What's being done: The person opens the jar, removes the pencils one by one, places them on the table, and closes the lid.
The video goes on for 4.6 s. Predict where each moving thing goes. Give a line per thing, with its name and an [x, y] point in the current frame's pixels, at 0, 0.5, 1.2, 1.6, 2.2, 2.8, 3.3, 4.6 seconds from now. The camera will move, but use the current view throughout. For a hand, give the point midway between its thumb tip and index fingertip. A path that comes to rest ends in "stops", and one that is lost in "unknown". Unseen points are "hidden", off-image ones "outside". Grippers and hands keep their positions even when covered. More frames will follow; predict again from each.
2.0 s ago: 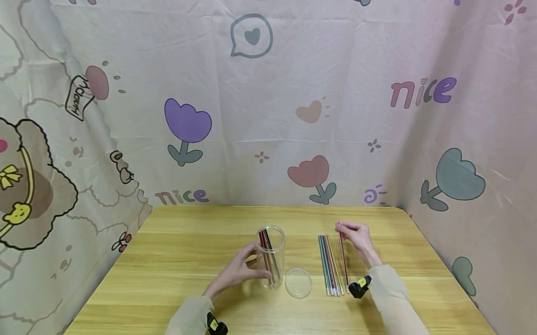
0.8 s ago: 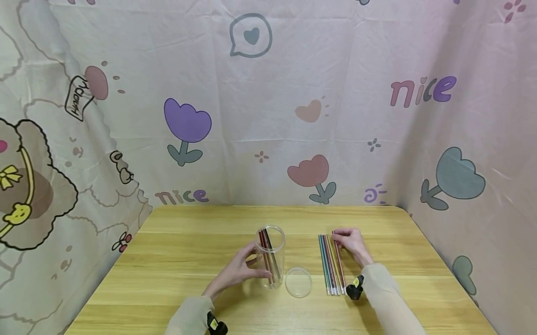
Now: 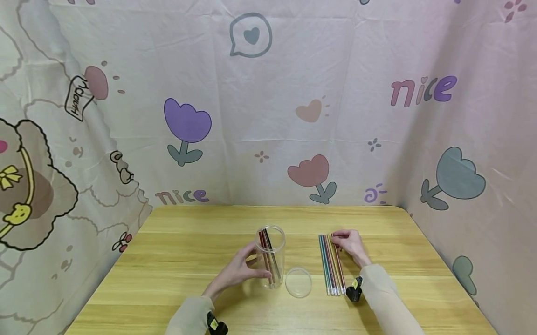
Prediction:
right hand: [328, 240] [328, 240] [328, 240] [329, 239] [329, 235] [325, 225] [319, 219] [293, 218]

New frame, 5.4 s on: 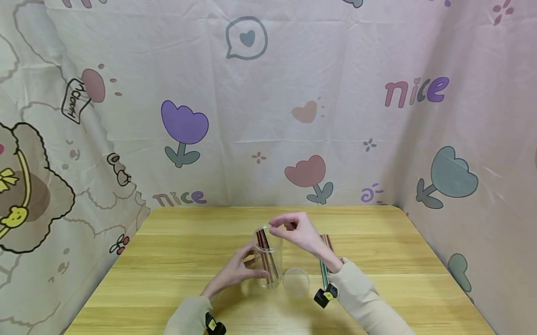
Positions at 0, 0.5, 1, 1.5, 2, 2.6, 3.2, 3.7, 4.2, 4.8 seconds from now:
red pencil: [265, 258] [265, 258] [265, 258] [267, 258] [266, 258] [268, 257] [268, 254] [272, 248] [279, 236] [292, 222]
right hand: [264, 230] [256, 236] [252, 237] [254, 237] [256, 239] [259, 238] [266, 231] [276, 226] [290, 216] [314, 200]

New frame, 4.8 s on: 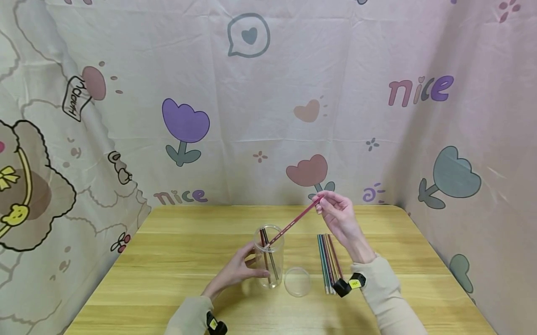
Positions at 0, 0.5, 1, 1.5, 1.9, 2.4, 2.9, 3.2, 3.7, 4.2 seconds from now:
red pencil: [294, 221] [316, 215] [332, 224] [341, 234] [345, 240] [346, 247] [344, 251] [344, 253] [343, 256] [343, 258]
right hand: [316, 200] [338, 189] [340, 191] [337, 200] [336, 207] [336, 213] [335, 220] [335, 223] [336, 228] [335, 231]

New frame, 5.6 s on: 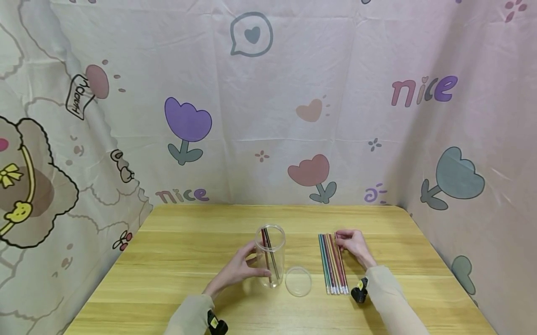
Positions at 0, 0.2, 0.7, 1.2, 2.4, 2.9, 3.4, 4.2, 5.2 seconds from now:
right hand: [333, 240] [332, 240] [333, 241] [333, 242] [333, 227] [330, 219] [318, 213] [296, 218] [267, 231]

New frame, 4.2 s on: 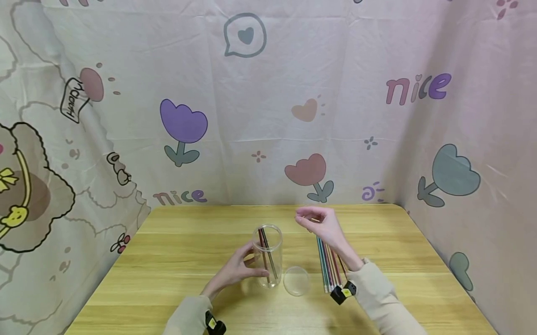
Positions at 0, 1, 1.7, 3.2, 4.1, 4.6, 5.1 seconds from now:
dark blue pencil: [269, 254] [269, 254] [269, 254] [266, 255] [272, 249] [275, 241] [282, 231]
right hand: [292, 218] [263, 231] [257, 233] [252, 238] [264, 226] [277, 216] [290, 208]

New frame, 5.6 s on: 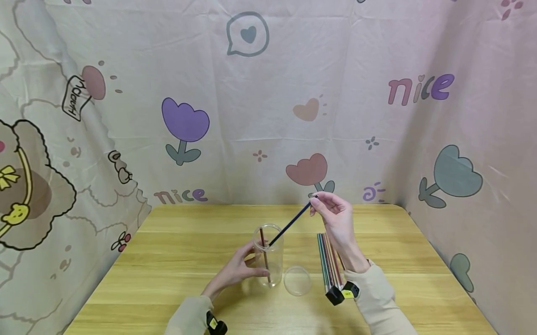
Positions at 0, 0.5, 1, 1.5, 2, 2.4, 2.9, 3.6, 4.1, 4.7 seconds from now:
dark blue pencil: [292, 221] [305, 214] [316, 214] [331, 221] [337, 235] [342, 242] [348, 250] [349, 254] [348, 257] [346, 259]
right hand: [310, 201] [328, 194] [342, 194] [347, 195] [338, 205] [337, 211] [341, 217] [342, 224] [341, 226] [337, 230]

